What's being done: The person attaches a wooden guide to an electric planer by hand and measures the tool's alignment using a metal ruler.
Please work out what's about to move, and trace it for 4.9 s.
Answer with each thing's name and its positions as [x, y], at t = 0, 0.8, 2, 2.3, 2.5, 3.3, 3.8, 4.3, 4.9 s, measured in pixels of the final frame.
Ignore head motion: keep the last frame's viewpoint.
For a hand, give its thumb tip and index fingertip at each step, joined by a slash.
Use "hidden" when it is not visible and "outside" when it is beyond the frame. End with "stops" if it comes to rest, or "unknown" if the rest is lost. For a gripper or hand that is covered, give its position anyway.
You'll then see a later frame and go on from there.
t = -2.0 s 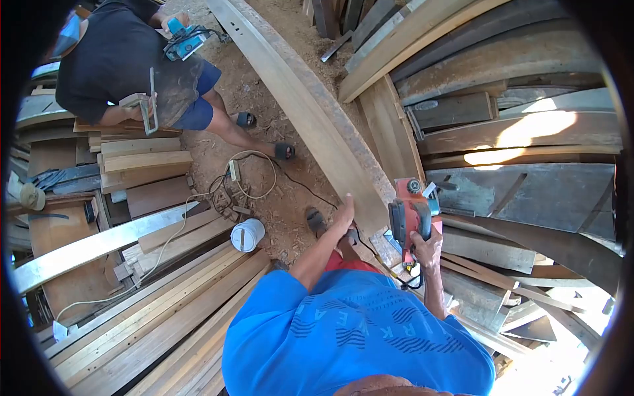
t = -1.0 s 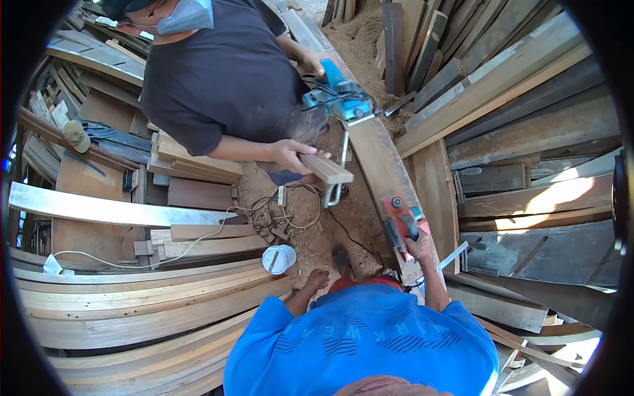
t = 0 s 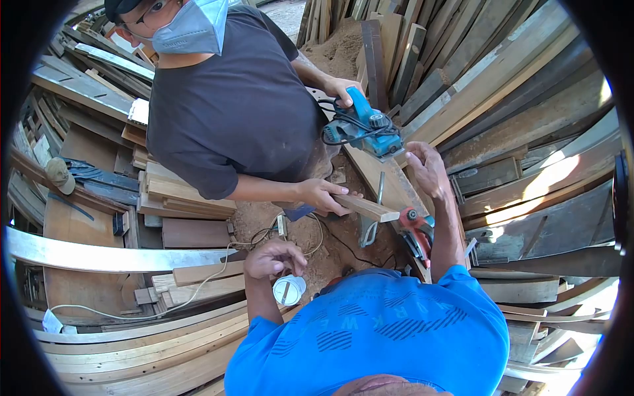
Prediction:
blue electric planer: [369, 127] [374, 138] [388, 181] [391, 201] [390, 202] [372, 214] [367, 233] [359, 240] [351, 250]
left hand: [281, 265]/[303, 262] [333, 190]/[338, 179] [392, 165]/[399, 135] [392, 186]/[390, 160] [383, 196]/[383, 171] [362, 216]/[355, 189] [360, 239]/[356, 212] [354, 245]/[348, 220] [347, 258]/[338, 235]
right hand: [406, 156]/[409, 145] [359, 120]/[379, 100] [407, 166]/[394, 137] [407, 165]/[399, 142] [449, 166]/[450, 150] [428, 244]/[436, 230] [429, 241]/[436, 223] [416, 224]/[424, 210] [363, 229]/[363, 224]

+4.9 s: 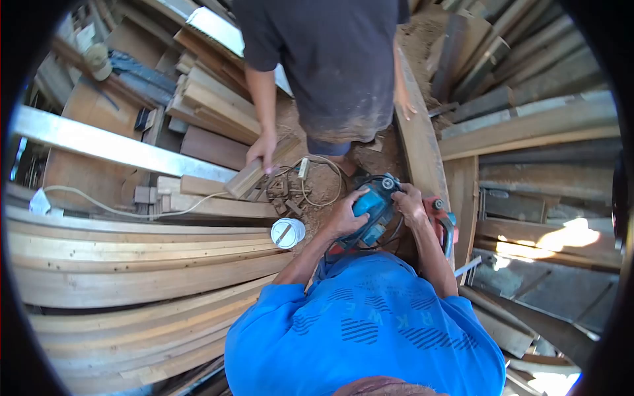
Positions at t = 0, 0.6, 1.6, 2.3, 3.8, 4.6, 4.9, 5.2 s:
blue electric planer: [372, 210] [361, 218] [357, 225] [357, 221] [351, 220] [343, 214] [353, 238] [369, 249]
left hand: [366, 216]/[366, 189] [354, 228]/[359, 200] [349, 237]/[351, 210] [347, 239]/[349, 214] [343, 231]/[343, 206] [331, 204]/[337, 195] [343, 228]/[348, 217] [315, 271]/[350, 273]
right hand: [390, 195]/[391, 191] [378, 193]/[381, 196] [370, 203]/[373, 204] [373, 202]/[373, 200] [370, 191]/[368, 190] [341, 206]/[336, 210] [351, 219]/[346, 225] [369, 224]/[368, 230]

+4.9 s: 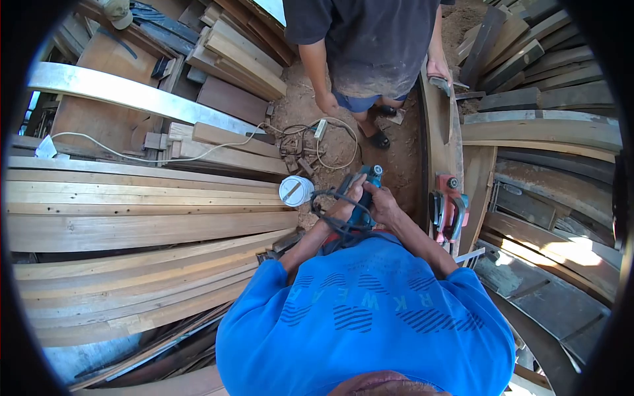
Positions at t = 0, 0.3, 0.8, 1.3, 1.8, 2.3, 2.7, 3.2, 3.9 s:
blue electric planer: [365, 199] [378, 214] [399, 203] [406, 241] [436, 315] [415, 353] [412, 344] [451, 312] [437, 176]
left hand: [356, 186]/[363, 177] [322, 225]/[359, 232] [310, 279]/[304, 281] [342, 246]/[347, 241] [348, 260]/[352, 255] [353, 236]/[354, 226] [364, 230]/[361, 227] [320, 144]/[317, 147] [293, 172]/[296, 171]
right hand: [365, 180]/[359, 186] [382, 189]/[380, 196] [390, 193]/[392, 196] [389, 249]/[395, 244] [420, 318]/[424, 309] [409, 350]/[413, 343] [407, 340]/[408, 334] [447, 311]/[450, 309] [435, 187]/[438, 180]

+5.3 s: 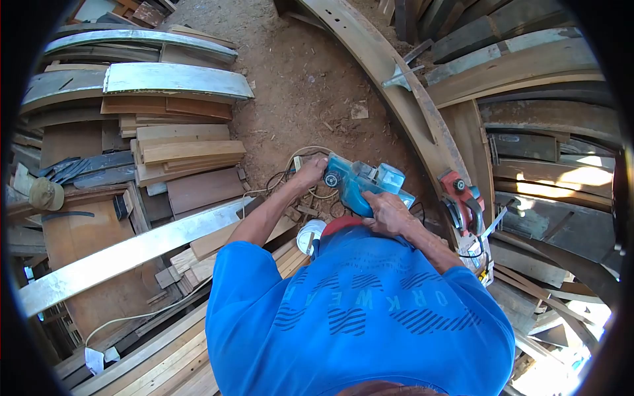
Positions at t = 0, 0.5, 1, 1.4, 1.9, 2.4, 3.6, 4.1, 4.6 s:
blue electric planer: [362, 186] [361, 187] [372, 182] [389, 177] [414, 165] [427, 166] [409, 148] [401, 162] [388, 161]
wooden guide with metal bracket: [409, 92] [409, 92] [409, 92] [409, 92] [409, 92] [409, 100] [349, 148] [350, 162] [303, 145]
left hand: [327, 158]/[333, 168] [330, 162]/[330, 166] [343, 151]/[342, 152] [363, 145]/[356, 146] [385, 124]/[379, 122] [416, 98]/[417, 99] [338, 147]/[345, 144] [348, 187]/[329, 166] [315, 143]/[311, 128]
right hand: [366, 222]/[366, 202] [366, 215]/[366, 193] [377, 206]/[377, 195] [394, 199]/[396, 188] [414, 188]/[416, 179] [424, 187]/[426, 182] [396, 147]/[398, 149] [395, 153]/[392, 162] [395, 160]/[396, 161]

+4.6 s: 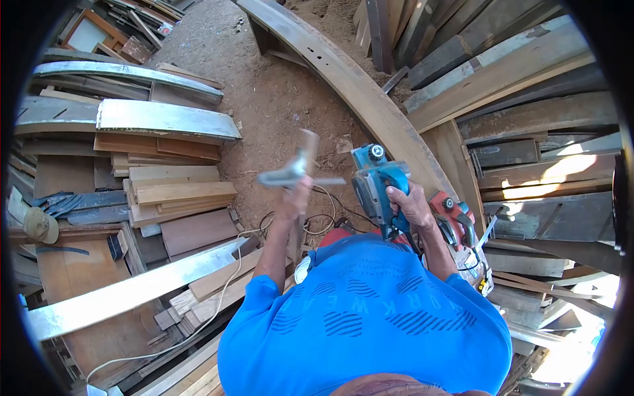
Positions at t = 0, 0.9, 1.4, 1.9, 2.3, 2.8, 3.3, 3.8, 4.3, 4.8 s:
blue electric planer: [381, 191] [362, 177] [363, 176] [358, 177] [344, 176] [345, 172] [360, 198] [349, 219] [326, 264] [319, 288]
wooden guide with metal bracket: [300, 183] [298, 167] [302, 167] [304, 158] [294, 154] [298, 161] [306, 180] [284, 203] [285, 262] [290, 294]
left hand: [312, 181]/[306, 166] [276, 151]/[300, 157] [278, 151]/[306, 157] [299, 144]/[316, 143] [290, 150]/[307, 145] [299, 151]/[302, 145] [297, 176]/[320, 168] [278, 208]/[304, 198] [290, 261]/[300, 248] [296, 294]/[301, 283]
right hand: [388, 189]/[388, 190] [381, 204]/[376, 183] [375, 203]/[374, 183] [360, 216]/[362, 201] [345, 222]/[349, 206] [342, 159]/[341, 153] [362, 209]/[358, 197] [361, 259]/[356, 242] [344, 294]/[340, 279] [338, 311]/[332, 300]

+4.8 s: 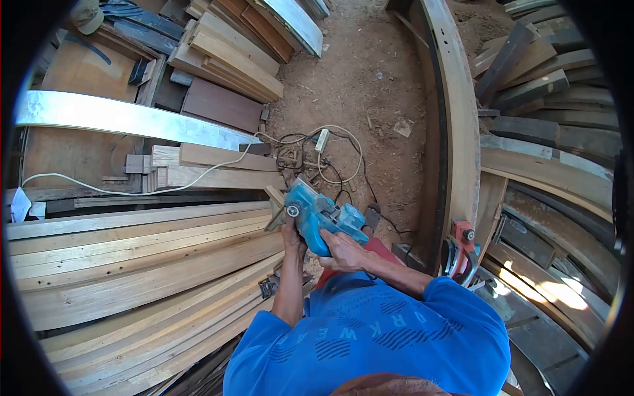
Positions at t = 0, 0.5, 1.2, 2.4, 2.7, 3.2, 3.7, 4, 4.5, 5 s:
blue electric planer: [321, 220] [341, 201] [344, 183] [360, 170] [356, 174] [371, 163] [380, 174] [382, 181] [384, 189] [386, 191]
wooden guide with metal bracket: [280, 210] [304, 198] [316, 184] [330, 160] [328, 167] [349, 146] [367, 147] [379, 153] [382, 162] [386, 163]
left hand: [288, 213]/[298, 206] [310, 198]/[319, 193] [321, 184]/[326, 183] [331, 156]/[340, 149] [327, 163]/[337, 158] [351, 150]/[352, 137] [369, 152]/[372, 141] [380, 163]/[382, 153] [382, 176]/[382, 154] [385, 178]/[384, 153]
right hand: [323, 256]/[323, 241] [343, 228]/[344, 218] [342, 201]/[345, 196] [358, 191]/[362, 185] [357, 193]/[360, 187] [366, 184]/[369, 182] [366, 196]/[371, 186] [370, 206]/[373, 196] [404, 178]/[404, 178] [397, 179]/[405, 182]

